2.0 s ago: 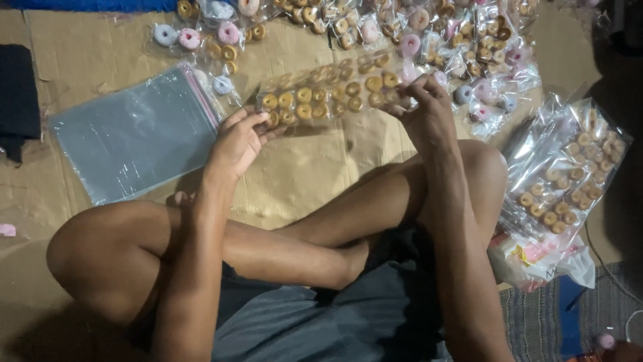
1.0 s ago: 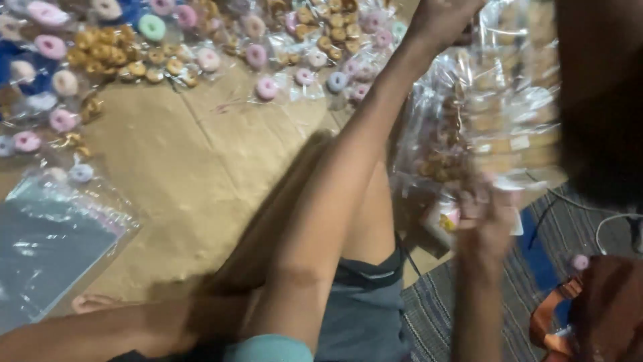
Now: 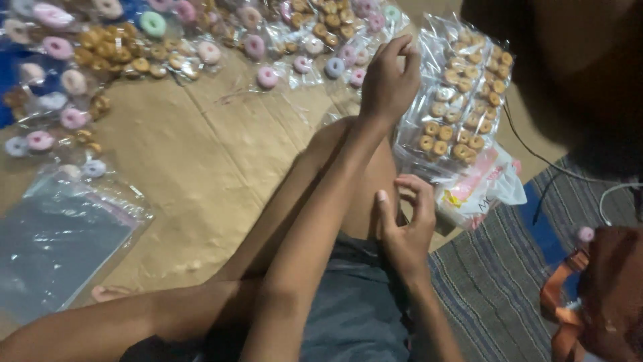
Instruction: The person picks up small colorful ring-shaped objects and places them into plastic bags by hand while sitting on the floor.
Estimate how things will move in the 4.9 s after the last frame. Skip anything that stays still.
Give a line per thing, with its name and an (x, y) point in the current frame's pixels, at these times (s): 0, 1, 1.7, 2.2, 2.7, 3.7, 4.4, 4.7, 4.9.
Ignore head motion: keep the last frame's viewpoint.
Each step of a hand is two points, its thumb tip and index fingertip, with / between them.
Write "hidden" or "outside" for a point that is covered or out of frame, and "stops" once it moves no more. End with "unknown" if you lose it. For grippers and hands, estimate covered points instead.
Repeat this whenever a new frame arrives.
clear plastic bag: (58, 246) (58, 246) (58, 246) (59, 242) (60, 248) (56, 250) (186, 163) (199, 205) (197, 207)
left hand: (413, 54)/(410, 37) (123, 216)/(111, 205) (118, 222)/(108, 206) (85, 228)/(62, 213) (95, 223)/(106, 225) (66, 220)/(72, 223) (159, 192)/(163, 190) (153, 185)/(113, 167) (172, 198)/(147, 171)
right hand: (382, 197)/(397, 183) (399, 120)/(420, 71) (180, 240)/(170, 220) (192, 236)/(188, 213) (202, 234)/(198, 209) (203, 229)/(200, 210) (181, 206)/(193, 205) (181, 187)/(194, 201) (208, 177)/(229, 182)

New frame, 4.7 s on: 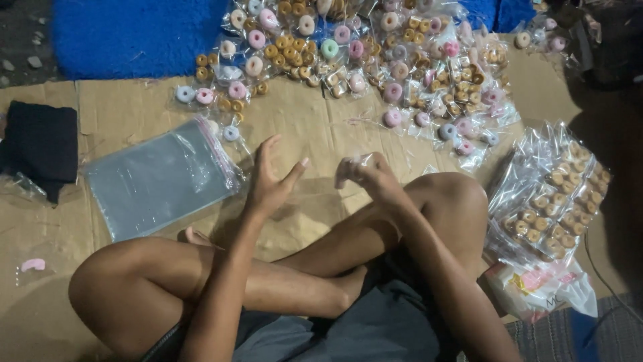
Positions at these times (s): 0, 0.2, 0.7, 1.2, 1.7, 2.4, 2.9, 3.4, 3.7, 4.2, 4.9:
clear plastic bag: (309, 191) (311, 192) (298, 162) (300, 166) (299, 161) (303, 154) (299, 146) (294, 144) (293, 144) (293, 142) (291, 139)
wrapped pink ring: (392, 118) (392, 118) (392, 118) (392, 118) (392, 118) (392, 118) (392, 118) (392, 118) (392, 118) (392, 118) (339, 154)
left hand: (307, 159)/(278, 133) (318, 175)/(288, 146) (285, 156)/(281, 156) (293, 157)/(289, 149) (278, 149)/(280, 146) (282, 147)/(271, 124) (319, 196)/(317, 172) (332, 191)/(318, 158) (343, 182)/(329, 150) (308, 165)/(314, 147) (314, 163)/(316, 153)
right hand: (347, 169)/(350, 184) (373, 171)/(386, 181) (329, 166)/(332, 163) (329, 156)/(347, 154) (339, 172)/(340, 173) (348, 149)/(347, 150) (344, 149)/(346, 153) (334, 172)/(332, 178) (333, 172)/(337, 181) (344, 189)/(352, 178) (346, 164)/(342, 148)

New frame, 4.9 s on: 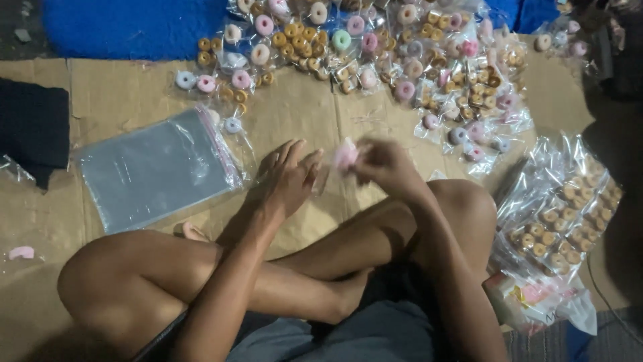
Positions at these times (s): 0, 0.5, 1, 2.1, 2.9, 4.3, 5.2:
clear plastic bag: (296, 136) (297, 129) (297, 133) (301, 123) (306, 133) (331, 149) (324, 164)
wrapped pink ring: (346, 156) (329, 146) (329, 157) hidden hidden (335, 117) (324, 120)
left hand: (319, 163)/(321, 152) (309, 156)/(316, 135) (321, 170)/(322, 156) (306, 154)/(313, 140) (314, 165)/(315, 143) (349, 201)/(318, 170) (287, 154)/(294, 160)
right hand: (353, 167)/(350, 150) (326, 156)/(349, 138) (337, 176)/(345, 144) (328, 168)/(324, 129) (322, 170)/(314, 139) (333, 166)/(340, 128) (320, 165)/(313, 128)

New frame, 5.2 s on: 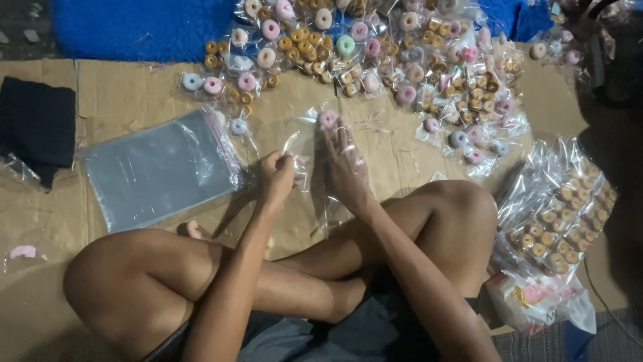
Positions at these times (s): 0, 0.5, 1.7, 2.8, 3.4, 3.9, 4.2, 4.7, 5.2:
clear plastic bag: (327, 164) (328, 163) (313, 167) (307, 154) (299, 142) (303, 137) (301, 138) (291, 140) (297, 150)
wrapped pink ring: (329, 120) (333, 117) (303, 121) stops
wrapped pink ring: (406, 95) (406, 95) (397, 99) (325, 217) (327, 187) (349, 163) (329, 162) (308, 155) (299, 151)
left hand: (291, 154)/(297, 160) (296, 156)/(303, 162) (280, 151)/(269, 141) (313, 184)/(316, 185) (314, 172)/(318, 169) (310, 177)/(317, 156) (317, 173)/(319, 170) (321, 170)/(321, 168) (327, 184)/(329, 184)
right hand: (323, 165)/(315, 129) (323, 160)/(330, 130) (384, 114)/(387, 98) (336, 228)/(328, 220) (334, 200)/(333, 191) (360, 167)/(358, 154) (341, 166)/(339, 150) (331, 187)/(315, 170) (317, 190)/(310, 181)

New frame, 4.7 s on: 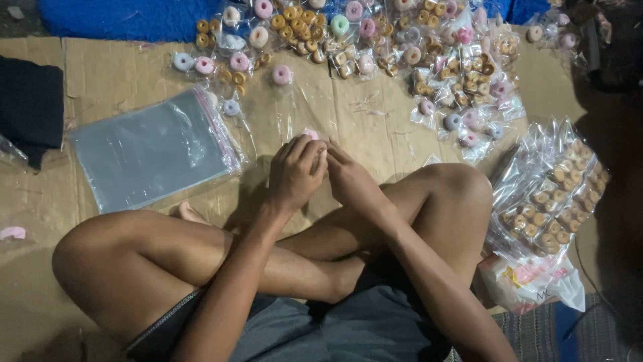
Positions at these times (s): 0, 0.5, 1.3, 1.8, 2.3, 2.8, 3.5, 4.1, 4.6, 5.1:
clear plastic bag: (293, 119) (299, 129) (314, 135) (308, 144) (308, 146) (319, 148) (311, 145) (312, 142) (307, 152) (308, 152)
wrapped pink ring: (309, 136) (298, 132) (280, 126) (286, 121) (287, 110) (303, 105) (293, 106) (296, 104) (292, 123) (285, 108)
left hand: (323, 149)/(324, 148) (329, 164)/(331, 163) (338, 176)/(352, 166) (276, 138)/(256, 136) (280, 137)/(278, 135) (281, 135)/(279, 130) (280, 135)/(278, 131) (278, 133)/(278, 131) (282, 123)/(274, 125) (283, 117)/(256, 109)
right hand: (332, 168)/(317, 151) (318, 171)/(312, 162) (303, 139)/(293, 121) (302, 142)/(297, 117) (306, 138)/(293, 125) (324, 141)/(303, 107) (305, 154)/(305, 111) (315, 143)/(305, 106) (295, 172)/(295, 128) (412, 178)/(415, 184)

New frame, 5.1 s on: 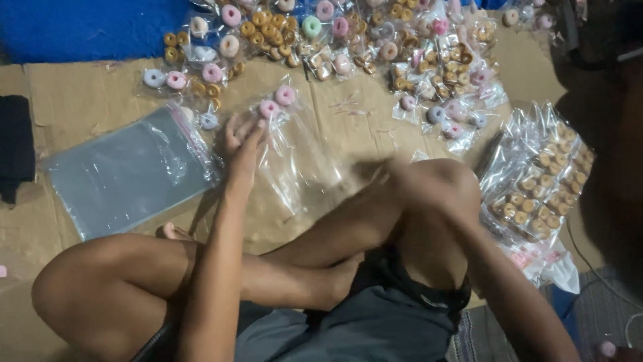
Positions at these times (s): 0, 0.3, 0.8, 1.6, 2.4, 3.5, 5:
clear plastic bag: (291, 153) (299, 155) (299, 155) (274, 146) (270, 147) (276, 149) (273, 138)
small wrapped pale pink ring: (408, 103) (396, 113) (371, 137) (282, 150) (248, 127) (240, 124) (231, 121)
left hand: (261, 119)/(234, 114) (280, 155)/(252, 134) (317, 191)/(312, 188) (302, 178)/(304, 177) (249, 143)/(248, 150) (246, 138)/(239, 137) (248, 154)/(254, 153)
right hand: (396, 169)/(400, 175) (396, 119)/(400, 102) (380, 146)/(381, 127) (301, 166)/(290, 146) (263, 147)/(268, 125) (274, 158)/(261, 132) (272, 153)/(253, 139)

